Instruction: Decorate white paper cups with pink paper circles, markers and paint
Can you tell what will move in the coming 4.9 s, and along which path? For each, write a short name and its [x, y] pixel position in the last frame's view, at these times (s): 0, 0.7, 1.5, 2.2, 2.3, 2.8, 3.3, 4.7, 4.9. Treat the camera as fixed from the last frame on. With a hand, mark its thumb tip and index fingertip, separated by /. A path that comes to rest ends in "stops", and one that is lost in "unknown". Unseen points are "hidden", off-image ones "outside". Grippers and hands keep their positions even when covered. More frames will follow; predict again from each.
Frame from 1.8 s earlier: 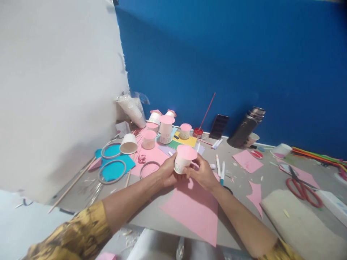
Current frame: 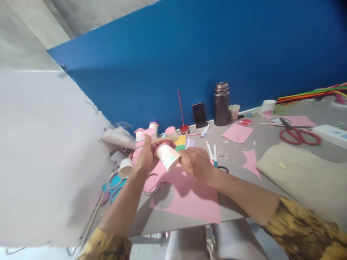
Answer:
white paper cup with marker decorations: [169, 157] [169, 157] [170, 156] [173, 151] [172, 150] [173, 150] [174, 159] [177, 163] [178, 163]
pink paper circle: [161, 146] [162, 147] [163, 146] [165, 141] [165, 141] [165, 141] [166, 149] [169, 157] [170, 157]
left hand: [147, 131]/[171, 141] [154, 133]/[173, 144] [162, 137]/[170, 139] [146, 138]/[159, 134] [151, 142]/[161, 136] [154, 146]/[155, 135] [160, 151]/[165, 140] [169, 160]/[169, 146] [170, 161]/[170, 148]
right hand: [181, 156]/[182, 160] [182, 157]/[183, 160] [183, 155]/[183, 159] [186, 152]/[185, 157] [185, 153]/[185, 157] [185, 151]/[184, 155] [182, 154]/[172, 150] [180, 159]/[175, 155] [180, 159]/[176, 154]

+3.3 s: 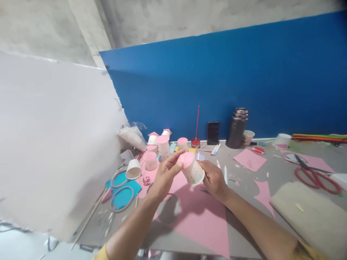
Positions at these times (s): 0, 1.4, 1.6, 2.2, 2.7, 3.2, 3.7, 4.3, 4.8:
white paper cup with marker decorations: [194, 172] [194, 177] [195, 177] [195, 176] [193, 172] [192, 177] [188, 181] [188, 192] [188, 192]
pink paper circle: [186, 160] [186, 169] [187, 169] [186, 170] [185, 161] [190, 162] [197, 159] [190, 171] [190, 173]
left hand: [184, 162]/[186, 151] [189, 172]/[189, 158] [190, 173]/[190, 160] [187, 170]/[188, 158] [193, 172]/[177, 150] [196, 180]/[189, 158] [192, 184]/[188, 162] [184, 172]/[187, 176] [184, 171]/[188, 170]
right hand: [200, 169]/[190, 162] [195, 173]/[190, 167] [196, 172]/[191, 166] [196, 172]/[191, 167] [196, 170]/[192, 171] [202, 163]/[197, 155] [204, 158]/[203, 163] [195, 169]/[195, 172] [197, 170]/[196, 175]

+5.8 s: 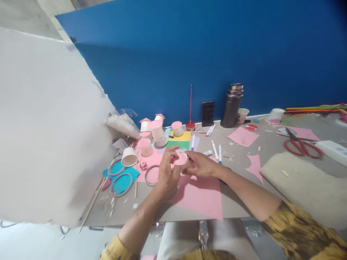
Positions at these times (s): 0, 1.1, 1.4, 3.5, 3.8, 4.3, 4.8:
white paper cup with marker decorations: [183, 165] [183, 162] [185, 162] [184, 159] [185, 157] [182, 167] [183, 167]
pink paper circle: [180, 158] [177, 154] [179, 155] [178, 147] [179, 145] [174, 155] [176, 155]
left hand: [175, 165]/[178, 160] [173, 155]/[175, 147] [173, 157]/[178, 146] [175, 159]/[175, 141] [165, 152]/[169, 137] [168, 150]/[176, 145] [170, 151]/[176, 144]
right hand: [185, 172]/[182, 163] [182, 168]/[179, 158] [180, 169]/[179, 158] [187, 154]/[182, 161] [189, 150]/[182, 158] [187, 159]/[181, 170] [187, 160]/[182, 167]

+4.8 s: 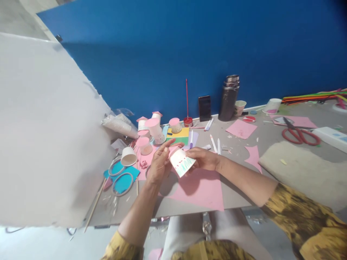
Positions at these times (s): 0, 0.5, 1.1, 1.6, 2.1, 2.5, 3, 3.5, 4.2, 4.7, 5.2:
white paper cup with marker decorations: [182, 162] [182, 163] [182, 148] [185, 153] [185, 154] [185, 155] [186, 155] [186, 156] [175, 145] [181, 148] [188, 153]
pink paper circle: [175, 151] [174, 151] [181, 139] [186, 144] [188, 147] [185, 145] [191, 150] [192, 151] [182, 143] [178, 141] [180, 149]
left hand: [168, 147]/[174, 140] [166, 149]/[173, 137] [175, 148]/[178, 150] [179, 150]/[180, 149] [181, 152]/[183, 151] [179, 152]/[180, 148] [183, 152]/[185, 152] [183, 154]/[185, 153] [173, 149]/[173, 146] [179, 153]/[177, 152] unknown
right hand: [185, 155]/[181, 163] [186, 156]/[181, 163] [183, 151]/[182, 139] [190, 144]/[185, 131] [186, 150]/[182, 141] [188, 147]/[183, 132] [185, 152]/[182, 144] [185, 152]/[182, 148] [187, 147]/[184, 137] [187, 144]/[187, 148] [188, 145]/[191, 149]

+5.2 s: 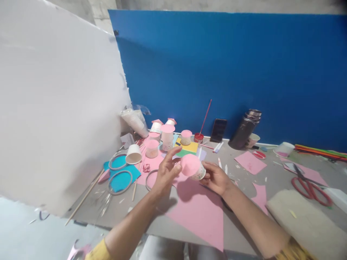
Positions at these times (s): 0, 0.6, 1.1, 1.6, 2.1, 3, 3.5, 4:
white paper cup with marker decorations: [198, 171] [199, 174] [199, 173] [197, 167] [198, 160] [203, 151] [189, 162] [191, 164]
pink paper circle: [190, 165] [191, 171] [191, 171] [195, 158] [201, 150] [201, 140] [185, 151] [187, 151]
right hand: [201, 163]/[202, 168] [199, 165]/[200, 168] [200, 165]/[202, 169] [203, 161]/[202, 164] [202, 157]/[202, 161] [206, 157]/[203, 166] [193, 166]/[193, 179] [195, 168]/[195, 179]

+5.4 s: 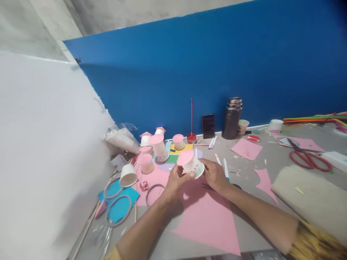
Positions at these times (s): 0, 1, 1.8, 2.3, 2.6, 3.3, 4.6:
white paper cup with marker decorations: [194, 167] [179, 153] [182, 151] stops
pink paper circle: [185, 157] [177, 146] [181, 145] stops
small white glue tube: hidden hidden hidden [209, 170] [210, 169] [231, 144] [228, 149]
left hand: [195, 173]/[192, 159] [185, 154]/[179, 150] [187, 161]/[182, 154] [218, 204]/[214, 212] [219, 207]/[219, 215] [219, 199]/[220, 212] [193, 221]/[192, 225]
right hand: [199, 165]/[193, 165] [200, 165]/[197, 167] [202, 161]/[200, 164] [214, 142]/[217, 153] [217, 170]/[207, 165] [227, 146]/[227, 147] [265, 191]/[267, 194]

